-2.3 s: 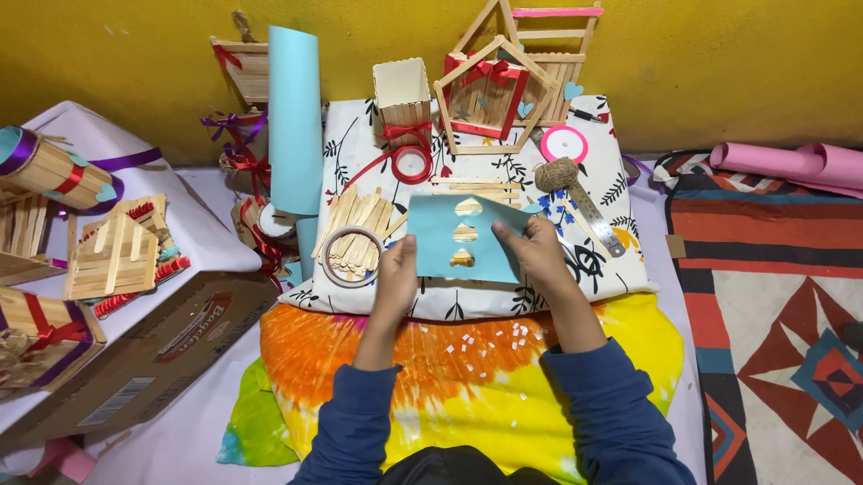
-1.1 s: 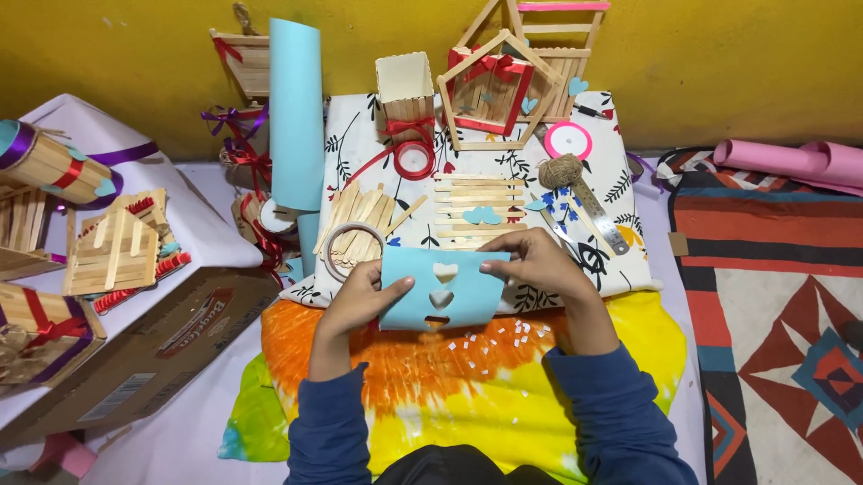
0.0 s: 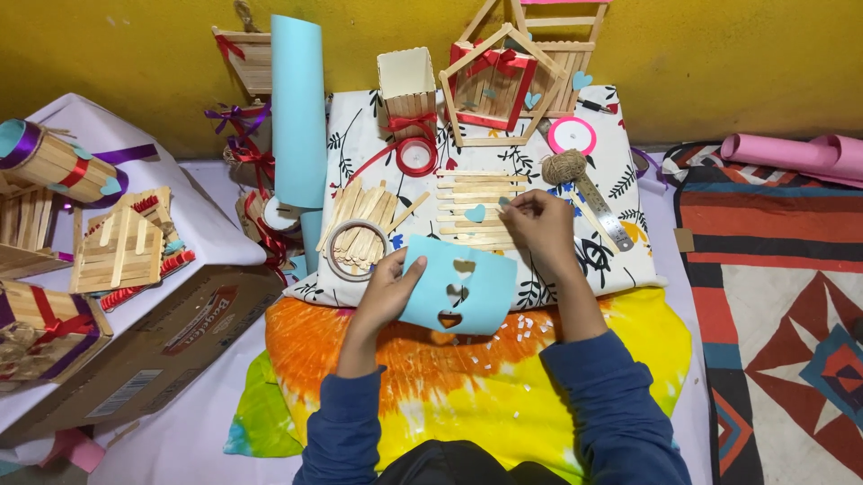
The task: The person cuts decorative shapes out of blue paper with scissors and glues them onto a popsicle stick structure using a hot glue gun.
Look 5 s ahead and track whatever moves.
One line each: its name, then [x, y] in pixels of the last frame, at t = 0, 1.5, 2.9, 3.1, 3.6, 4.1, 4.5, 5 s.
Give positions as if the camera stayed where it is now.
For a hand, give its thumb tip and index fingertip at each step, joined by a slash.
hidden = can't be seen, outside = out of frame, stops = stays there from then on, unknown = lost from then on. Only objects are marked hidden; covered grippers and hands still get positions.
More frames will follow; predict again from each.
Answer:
blue paper sheet with heart cutouts: [458, 287] [498, 279] [513, 333] [493, 233] [465, 192] stops
small blue paper heart: [504, 203] [482, 243] [481, 307] hidden hidden hidden hidden hidden
left hand: [422, 259]/[433, 260] [474, 252]/[475, 273] [486, 313]/[487, 305] [452, 271]/[449, 270] [448, 241]/[451, 254] [480, 231]/[474, 243] [477, 230]/[474, 239] [473, 230]/[472, 237]
right hand: [503, 215]/[508, 210] [492, 246]/[490, 236] [501, 304]/[504, 300] [539, 215]/[560, 191] [447, 242]/[466, 267] [481, 232]/[485, 227] [478, 232]/[493, 232] [480, 222]/[491, 228]

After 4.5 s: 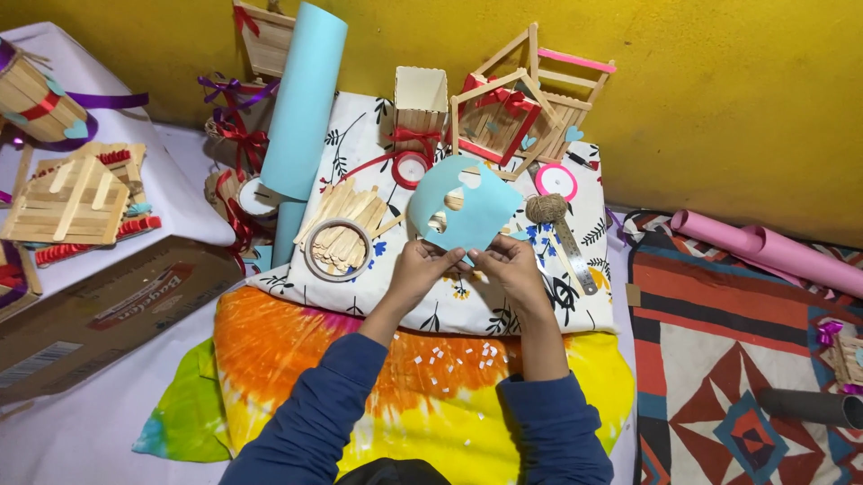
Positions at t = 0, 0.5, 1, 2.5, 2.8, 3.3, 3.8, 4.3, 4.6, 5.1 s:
blue paper sheet with heart cutouts: [462, 205] [459, 208] [460, 209] [460, 212] [449, 206] [429, 201] [437, 210] [435, 209] [438, 208] [454, 206]
black-handled scissors: [557, 287] [557, 287] [557, 287] [535, 305] [506, 322] [471, 289] [483, 285] [481, 284] [482, 285] [492, 291]
left hand: [468, 250]/[461, 259] [463, 250]/[459, 256] [465, 254]/[461, 256] [465, 255]/[460, 257] [463, 246]/[455, 253] [463, 238]/[457, 238] [478, 248]/[466, 245] [480, 254]/[459, 232] [478, 255]/[458, 231] [483, 263]/[466, 232]
right hand: [467, 252]/[480, 255] [469, 243]/[478, 251] [468, 249]/[474, 250] [543, 315]/[537, 321] [508, 346]/[485, 334] [455, 325]/[454, 313] [475, 333]/[464, 311] [470, 333]/[464, 315] [469, 325]/[463, 315] [484, 335]/[473, 319]

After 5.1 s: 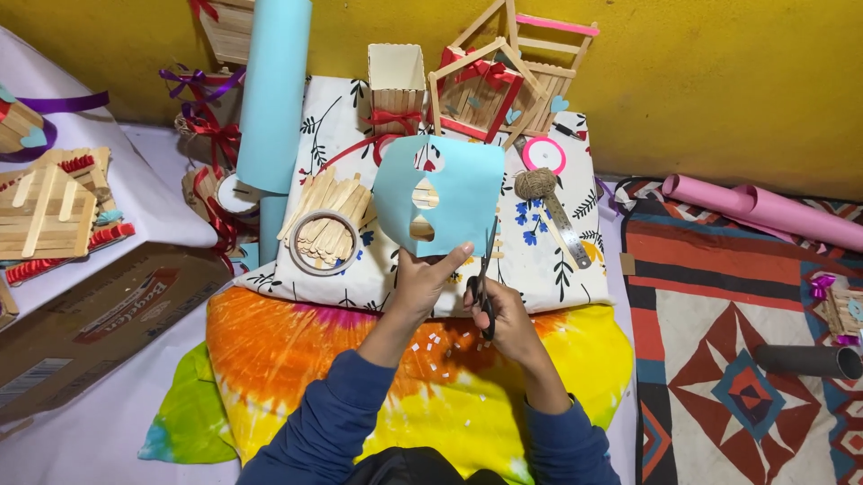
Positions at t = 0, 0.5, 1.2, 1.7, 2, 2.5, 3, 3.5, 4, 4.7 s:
blue paper sheet with heart cutouts: [438, 194] [451, 188] [465, 194] [458, 197] [472, 200] [480, 200] [505, 219] [488, 211] [489, 220] [512, 249]
black-handled scissors: [483, 282] [480, 282] [477, 285] [475, 282] [485, 296] [549, 246] [550, 264] [496, 289] [496, 299] [490, 294]
left hand: [473, 252]/[452, 220] [466, 259]/[451, 223] [457, 250]/[454, 218] [455, 252]/[453, 228] [455, 248]/[451, 230] [469, 264]/[469, 226] [474, 248]/[468, 255] [465, 222]/[463, 229] [466, 234]/[462, 239] [475, 260]/[473, 263]
right hand: [478, 325]/[466, 307] [475, 328]/[469, 313] [472, 327]/[472, 318] [467, 322]/[473, 322] [487, 343]/[479, 323] [475, 260]/[513, 271] [483, 253]/[500, 246] [536, 337]/[480, 340] [533, 335]/[484, 345] [493, 323]/[474, 323]

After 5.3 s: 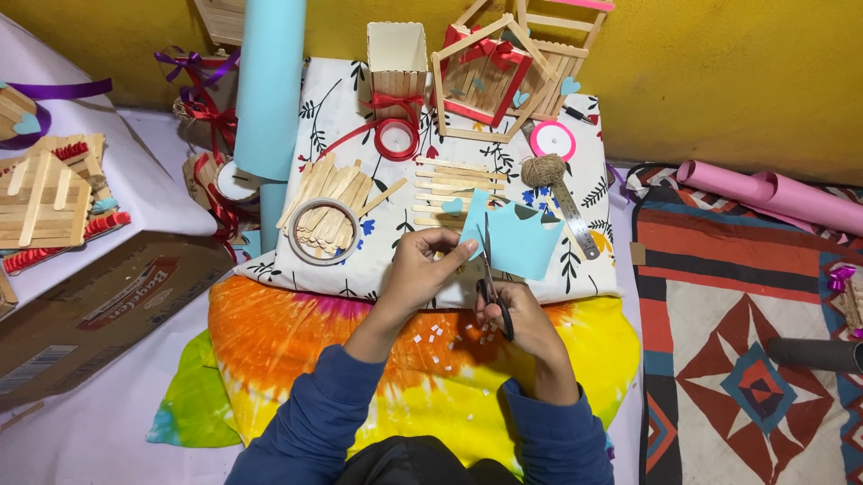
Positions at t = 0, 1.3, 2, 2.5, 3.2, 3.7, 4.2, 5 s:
blue paper sheet with heart cutouts: [512, 238] [496, 228] [482, 254] [561, 262] stops
black-handled scissors: [489, 280] [487, 277] [484, 277] [489, 288] [572, 232] [657, 276] [511, 229] [537, 232]
small blue paper heart: hidden [461, 232] [459, 247] [451, 252] [476, 261] [495, 275] [477, 249] [474, 227]
left hand: [475, 247]/[471, 252] [457, 239]/[457, 236] [456, 253]/[454, 253] [443, 256]/[445, 255] [472, 271]/[469, 271] [494, 283]/[489, 287] [471, 258]/[470, 258] [469, 240]/[465, 240]
right hand: [488, 312]/[477, 314] [484, 308]/[492, 321] [483, 311]/[488, 318] [490, 331]/[504, 331] [557, 264]/[591, 277] [635, 302]/[687, 305] [487, 252]/[503, 241] [485, 236]/[501, 240]

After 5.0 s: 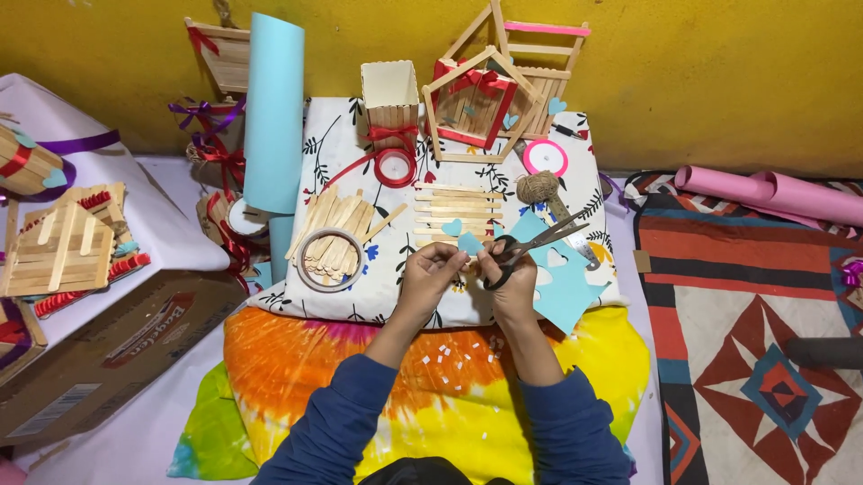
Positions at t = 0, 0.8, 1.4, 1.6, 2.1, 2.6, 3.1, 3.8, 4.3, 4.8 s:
black-handled scissors: [531, 244] [472, 269] [464, 275] [466, 274] [464, 274] [459, 277] [454, 281] [459, 281] stops
small blue paper heart: [469, 244] [444, 240] [451, 237] [451, 236] [450, 238] [442, 244] [435, 248] [446, 257] [452, 253] [453, 250]
left hand: [465, 257]/[462, 257] [439, 245]/[434, 244] [447, 246]/[444, 245] [449, 243]/[445, 243] [446, 243]/[440, 244] [437, 242]/[431, 242] [430, 247]/[427, 243] [441, 259]/[440, 258] [447, 258]/[444, 261] [447, 255]/[443, 269]
right hand: [481, 251]/[497, 254] [471, 294]/[459, 298] [461, 305]/[449, 302] [459, 302]/[450, 302] [457, 301]/[454, 306] [454, 310]/[460, 315] [451, 316]/[463, 322] [463, 312]/[457, 317] [461, 312]/[453, 312] [453, 305]/[448, 309]

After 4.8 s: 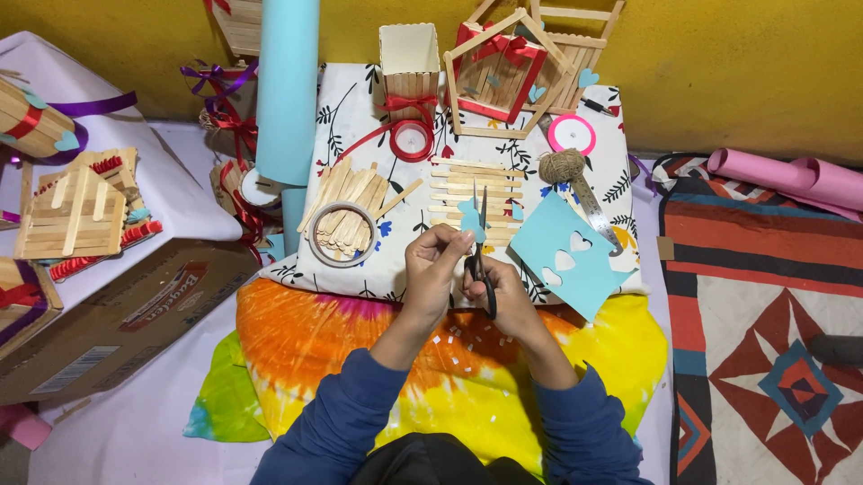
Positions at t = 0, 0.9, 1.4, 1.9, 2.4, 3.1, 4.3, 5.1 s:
black-handled scissors: [479, 256] [472, 265] [469, 261] [563, 234] [571, 232] stops
small blue paper heart: [472, 228] [454, 238] [437, 227] [466, 214] [473, 229] [456, 208] [471, 206] [478, 199]
left hand: [466, 233]/[460, 247] [449, 239]/[433, 249] [432, 230]/[422, 234] [465, 225]/[460, 227] [477, 239]/[467, 238] [455, 204]/[452, 200] [468, 206]/[466, 204] [474, 199]/[468, 209]
right hand: [470, 286]/[463, 289] [463, 304]/[469, 307] [459, 299]/[483, 309] [573, 260]/[588, 257] [483, 232]/[481, 220] [494, 216]/[491, 211] [495, 206]/[494, 207] [491, 207]/[496, 208]

